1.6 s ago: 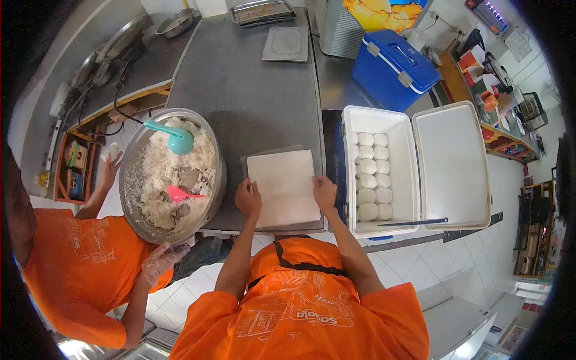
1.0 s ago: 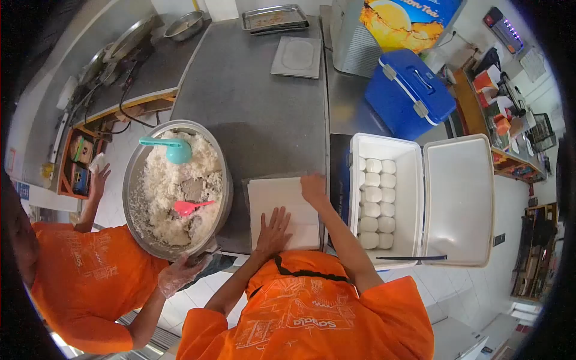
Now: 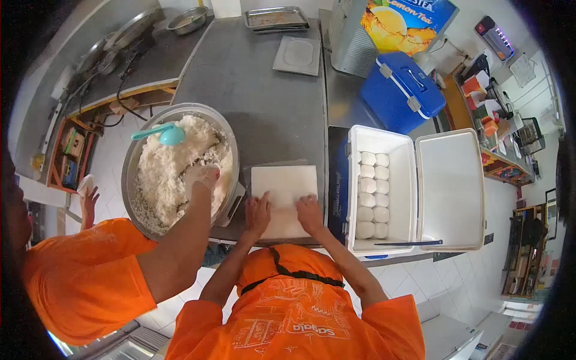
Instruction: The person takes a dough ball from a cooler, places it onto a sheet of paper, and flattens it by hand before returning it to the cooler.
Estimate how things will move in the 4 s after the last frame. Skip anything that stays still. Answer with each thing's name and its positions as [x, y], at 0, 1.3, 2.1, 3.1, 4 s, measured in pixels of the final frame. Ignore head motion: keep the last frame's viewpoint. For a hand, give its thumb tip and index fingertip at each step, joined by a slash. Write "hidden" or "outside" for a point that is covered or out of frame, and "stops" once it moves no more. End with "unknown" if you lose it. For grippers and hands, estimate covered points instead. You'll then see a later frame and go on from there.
white paper-wrapped ball: [284, 199] [281, 209] [302, 187] [369, 182] [357, 186]
left hand: [270, 208]/[267, 193] [273, 206]/[276, 199] [291, 181]/[291, 170] [290, 218]/[280, 199] [280, 229]/[271, 206]
right hand: [296, 209]/[296, 199] [291, 211]/[290, 204] [292, 189]/[292, 185] [357, 181]/[377, 182] [337, 190]/[338, 186]

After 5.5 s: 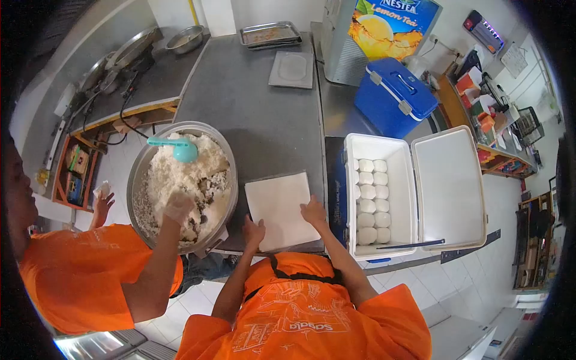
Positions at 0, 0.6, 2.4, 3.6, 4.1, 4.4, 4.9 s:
stack of white paper sheets: [282, 211] [292, 198] [299, 199] [294, 198] stops
left hand: [260, 220]/[252, 216] [273, 205]/[263, 198] [291, 238]/[287, 230] [282, 238]/[286, 231] [279, 234]/[280, 228] [278, 230]/[279, 225] [283, 231]/[282, 225]
right hand: [301, 205]/[312, 200] [314, 203]/[325, 192] [199, 347]/[208, 332] unknown

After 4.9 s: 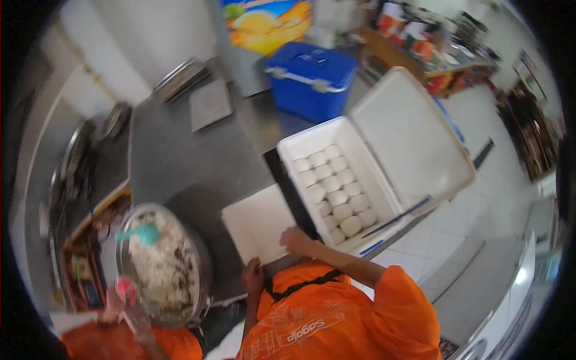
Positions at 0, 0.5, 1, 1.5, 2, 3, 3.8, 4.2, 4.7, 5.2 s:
left hand: [261, 265]/[257, 259] [260, 263]/[255, 255] [256, 268]/[253, 260] [255, 268]/[250, 257] [256, 269]/[246, 256] [258, 269]/[245, 257] [260, 238]/[265, 227] [237, 250]/[234, 248] [270, 254]/[259, 242] [273, 255]/[260, 242]
right hand: [289, 246]/[287, 244] [285, 243]/[286, 241] [286, 242]/[285, 241] [288, 247]/[287, 245] [289, 246]/[285, 243] [290, 246]/[287, 243] [288, 243]/[288, 242] [275, 221]/[282, 221] [272, 209]/[269, 202] [256, 226]/[256, 226]

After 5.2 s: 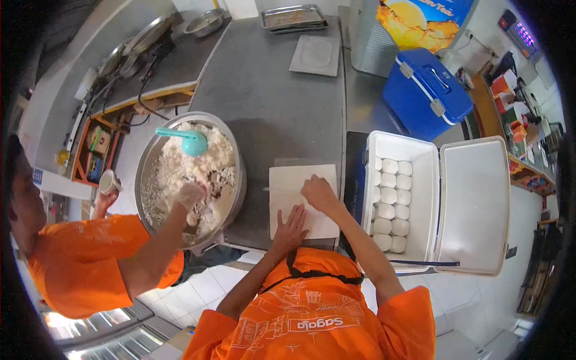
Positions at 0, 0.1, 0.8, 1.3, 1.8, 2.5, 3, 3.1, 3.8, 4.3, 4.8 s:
white paper-wrapped ball: [304, 199] [302, 202] [305, 202] [307, 203] [308, 201] [327, 202] [335, 213] [346, 210] [369, 210] [381, 207] hidden
left hand: [308, 229]/[304, 211] [309, 230]/[304, 212] [292, 216]/[290, 199] [292, 211]/[294, 201] [291, 200]/[295, 189] [311, 203]/[313, 186] [339, 216]/[332, 198] [348, 217]/[339, 194] [290, 237]/[293, 231] [292, 232]/[292, 230] [290, 231]/[290, 227]
right hand: [309, 194]/[309, 193] [310, 208]/[309, 205] [312, 217]/[316, 204] [319, 213]/[318, 208] [317, 197]/[318, 191] [314, 207]/[314, 199] [333, 220]/[345, 198] [339, 217]/[355, 197] [365, 204]/[367, 203] [370, 203]/[377, 199] [314, 229]/[314, 227]

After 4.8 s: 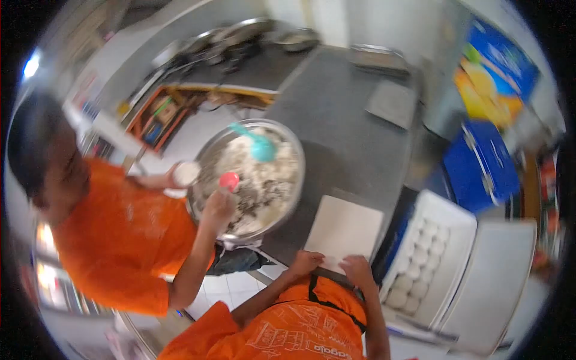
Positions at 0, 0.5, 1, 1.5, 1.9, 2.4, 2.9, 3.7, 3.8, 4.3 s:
left hand: [321, 259]/[322, 255] [322, 257]/[321, 254] [345, 249]/[354, 244] [342, 229]/[358, 222] [329, 261]/[335, 247] [337, 262]/[342, 244] [336, 258]/[340, 242] [331, 258]/[333, 240] [328, 249]/[329, 232] [327, 243]/[329, 237]
right hand: [344, 264]/[344, 263] [345, 263]/[346, 260] [351, 268]/[351, 266] [363, 241]/[364, 245] [368, 253]/[376, 250] [366, 223]/[368, 219] [345, 246]/[345, 243] [344, 258]/[346, 251] [347, 253]/[350, 248] [346, 254]/[350, 242]

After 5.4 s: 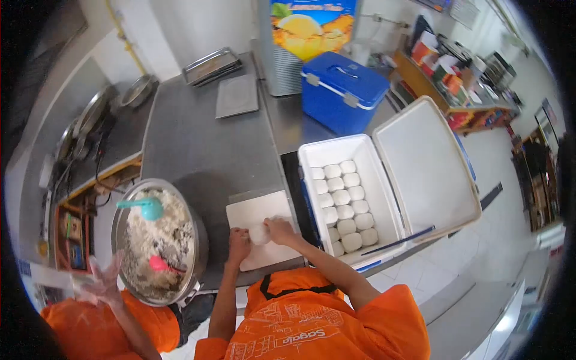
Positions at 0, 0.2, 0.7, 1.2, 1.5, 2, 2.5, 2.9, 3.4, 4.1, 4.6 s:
white paper-wrapped ball: [259, 234] [261, 236] [262, 236] [280, 226] [279, 239] [344, 231] hidden hidden hidden hidden hidden
left hand: [248, 239]/[249, 231] [249, 238]/[249, 233] [259, 241]/[258, 232] [267, 233]/[263, 223] [273, 233]/[281, 229] [265, 268]/[261, 251] [260, 264]/[261, 259] stops
right hand: [267, 228]/[267, 224] [267, 230]/[267, 223] [272, 230]/[273, 226] [277, 233]/[281, 219] [284, 240]/[287, 216] [332, 232]/[336, 225] [331, 229]/[331, 225] [384, 113]/[394, 95] [335, 147]/[317, 106] [316, 78]/[304, 49] [298, 63]/[300, 39]

